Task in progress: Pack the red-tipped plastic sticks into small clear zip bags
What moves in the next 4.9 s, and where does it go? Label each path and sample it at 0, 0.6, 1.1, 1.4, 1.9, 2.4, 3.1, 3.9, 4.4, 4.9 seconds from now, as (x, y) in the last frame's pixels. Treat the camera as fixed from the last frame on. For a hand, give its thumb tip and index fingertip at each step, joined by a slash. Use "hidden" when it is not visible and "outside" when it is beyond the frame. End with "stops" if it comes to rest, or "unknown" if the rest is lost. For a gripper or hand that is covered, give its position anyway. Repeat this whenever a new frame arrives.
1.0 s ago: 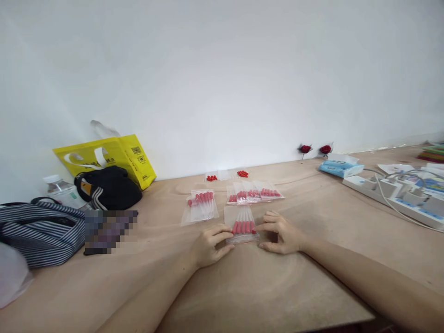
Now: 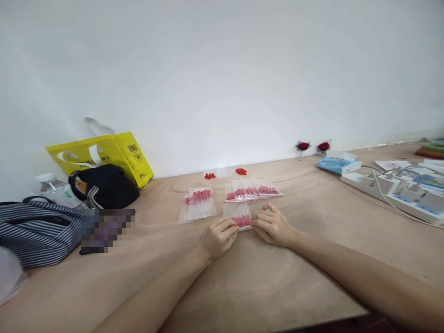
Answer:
clear zip bag of red-tipped sticks: (238, 217) (237, 215) (237, 215) (238, 215) (242, 216) (232, 228) (224, 188) (224, 193) stops
clear zip bag of red-tipped sticks: (201, 203) (201, 203) (201, 203) (201, 203) (201, 203) (201, 203) (201, 203) (202, 200) (222, 197) (241, 217)
left hand: (238, 230)/(241, 231) (242, 228)/(244, 230) (239, 228)/(241, 230) (230, 229)/(231, 231) (224, 226)/(214, 234) (233, 231)/(230, 220) (226, 189)/(222, 181) (194, 188)/(193, 190) (210, 183)/(207, 188) (235, 230)/(234, 234)
right hand: (255, 225)/(253, 227) (249, 225)/(248, 227) (251, 224)/(249, 228) (253, 225)/(251, 228) (257, 222)/(257, 226) (251, 238)/(249, 241) (253, 239)/(251, 237) (254, 234)/(255, 234) (229, 213)/(233, 195) (250, 225)/(243, 216)

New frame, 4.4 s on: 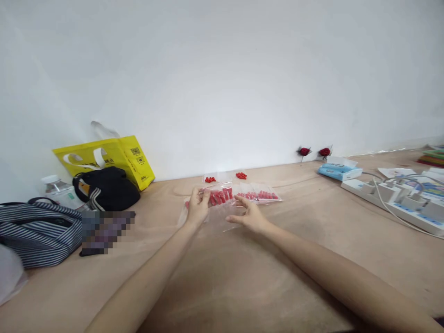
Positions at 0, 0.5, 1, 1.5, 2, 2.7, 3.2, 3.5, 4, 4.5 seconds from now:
clear zip bag of red-tipped sticks: (221, 203) (239, 223) (237, 228) (238, 226) (234, 222) (235, 224) (238, 225) (238, 226) (225, 238) (225, 193)
left hand: (210, 188)/(206, 192) (233, 236)/(233, 240) (228, 243)/(232, 244) (229, 242)/(231, 246) (240, 237)/(243, 238) (238, 236)/(239, 236) (227, 236)/(228, 237) (226, 240)/(217, 242) (230, 237)/(224, 224) (224, 193)/(214, 180)
right hand: (228, 218)/(233, 200) (249, 230)/(242, 222) (258, 240)/(253, 241) (257, 234)/(260, 240) (250, 235)/(252, 237) (248, 234)/(247, 237) (252, 234)/(252, 238) (252, 234)/(256, 239) (244, 251)/(242, 247) (250, 241)/(245, 240)

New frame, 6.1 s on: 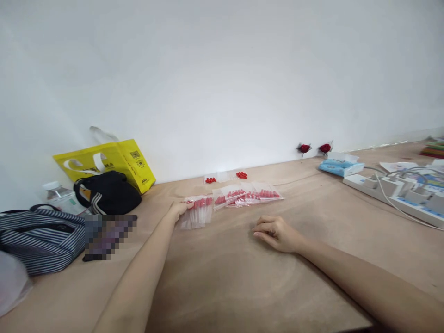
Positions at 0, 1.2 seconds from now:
clear zip bag of red-tipped sticks: (196, 211) (246, 227)
left hand: (199, 202)/(191, 204) (239, 244)/(241, 239)
right hand: (257, 235)/(254, 238) (253, 237)/(242, 222)

